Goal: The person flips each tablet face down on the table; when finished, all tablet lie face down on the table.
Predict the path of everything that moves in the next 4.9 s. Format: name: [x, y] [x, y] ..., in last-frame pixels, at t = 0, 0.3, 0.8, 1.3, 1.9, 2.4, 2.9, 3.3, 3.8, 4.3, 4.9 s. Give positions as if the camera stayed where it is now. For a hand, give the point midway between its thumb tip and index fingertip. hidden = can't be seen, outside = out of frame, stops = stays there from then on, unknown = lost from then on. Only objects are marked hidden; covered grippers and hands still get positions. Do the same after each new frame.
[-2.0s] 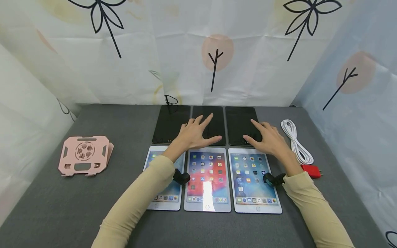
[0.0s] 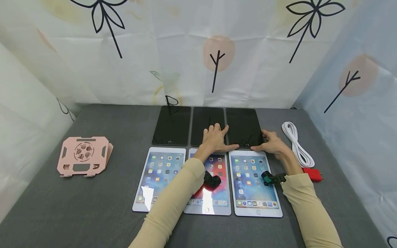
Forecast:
black and gray tablet: [244, 127] [245, 126] [246, 124] [246, 122] [247, 121] [250, 121] [252, 121] [254, 120] [255, 120] [253, 118] [252, 118]
left hand: [233, 136] [233, 135] [233, 135] [233, 135] [235, 136] [239, 137] [242, 137] [246, 137] [249, 137] [249, 137] [250, 120]
right hand: [257, 139] [255, 138] [256, 133] [254, 131] [256, 128] [259, 129] [259, 128] [261, 127] [262, 125] [260, 124] [257, 125]

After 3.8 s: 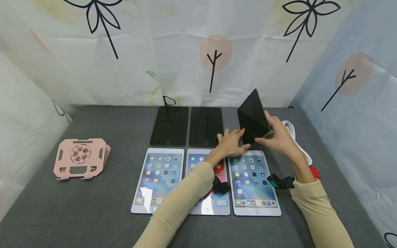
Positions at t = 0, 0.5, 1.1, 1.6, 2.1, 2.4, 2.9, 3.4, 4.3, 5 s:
black and gray tablet: [253, 119] [251, 118] [250, 118] [246, 118] [242, 118] [239, 118] [237, 119] [237, 121] [242, 125] [244, 126]
left hand: [247, 137] [247, 137] [248, 120] [249, 119] [243, 121] [239, 119] [233, 121] [228, 125] [230, 134] [232, 140]
right hand: [260, 124] [258, 124] [255, 124] [246, 126] [243, 135] [240, 139] [240, 140] [247, 139] [255, 139] [257, 140]

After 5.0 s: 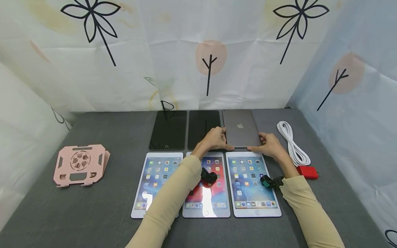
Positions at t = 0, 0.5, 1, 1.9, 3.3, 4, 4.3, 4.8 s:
left hand: [230, 143] [230, 141] [231, 141] [192, 136] [191, 140] [192, 139] [192, 139] [195, 139]
right hand: [255, 141] [255, 141] [249, 138] [221, 136] [217, 140] stops

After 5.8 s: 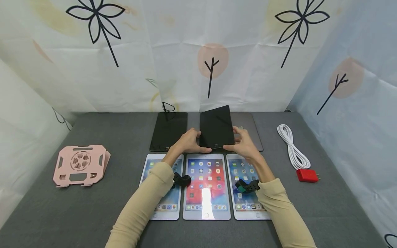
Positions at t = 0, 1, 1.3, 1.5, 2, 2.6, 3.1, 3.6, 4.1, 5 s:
black and gray tablet: [216, 128] [223, 125] [224, 125] [225, 124] [226, 123] [226, 123] [223, 122] [219, 121] [213, 121] [207, 123]
left hand: [204, 142] [212, 141] [215, 141] [216, 141] [219, 141] [220, 140] [216, 133] [216, 118] [210, 118] [200, 126]
right hand: [226, 137] [230, 131] [231, 130] [232, 129] [232, 128] [231, 127] [226, 125] [219, 128] [212, 137] [214, 146]

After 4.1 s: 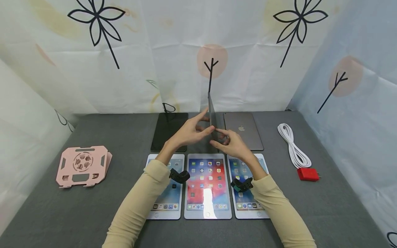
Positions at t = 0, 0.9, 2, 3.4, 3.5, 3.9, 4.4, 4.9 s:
black and gray tablet: [213, 121] [207, 123] [207, 128] [207, 131] stops
left hand: [210, 118] [200, 126] [194, 135] [194, 140] stops
right hand: [212, 137] [215, 146] [220, 145] stops

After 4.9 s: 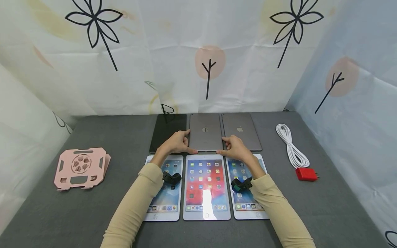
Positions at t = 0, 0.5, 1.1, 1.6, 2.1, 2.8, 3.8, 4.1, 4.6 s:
black and gray tablet: [168, 133] [168, 133] [168, 133] [168, 133] [169, 133] [169, 132] [173, 128] [177, 127] [183, 126]
left hand: [193, 141] [192, 141] [167, 140] [154, 141] [155, 143] [155, 142] [161, 141] [166, 141] [172, 141]
right hand: [219, 145] [215, 145] [197, 142] [183, 144] [181, 146] [181, 145] [183, 136] [186, 134] [190, 133]

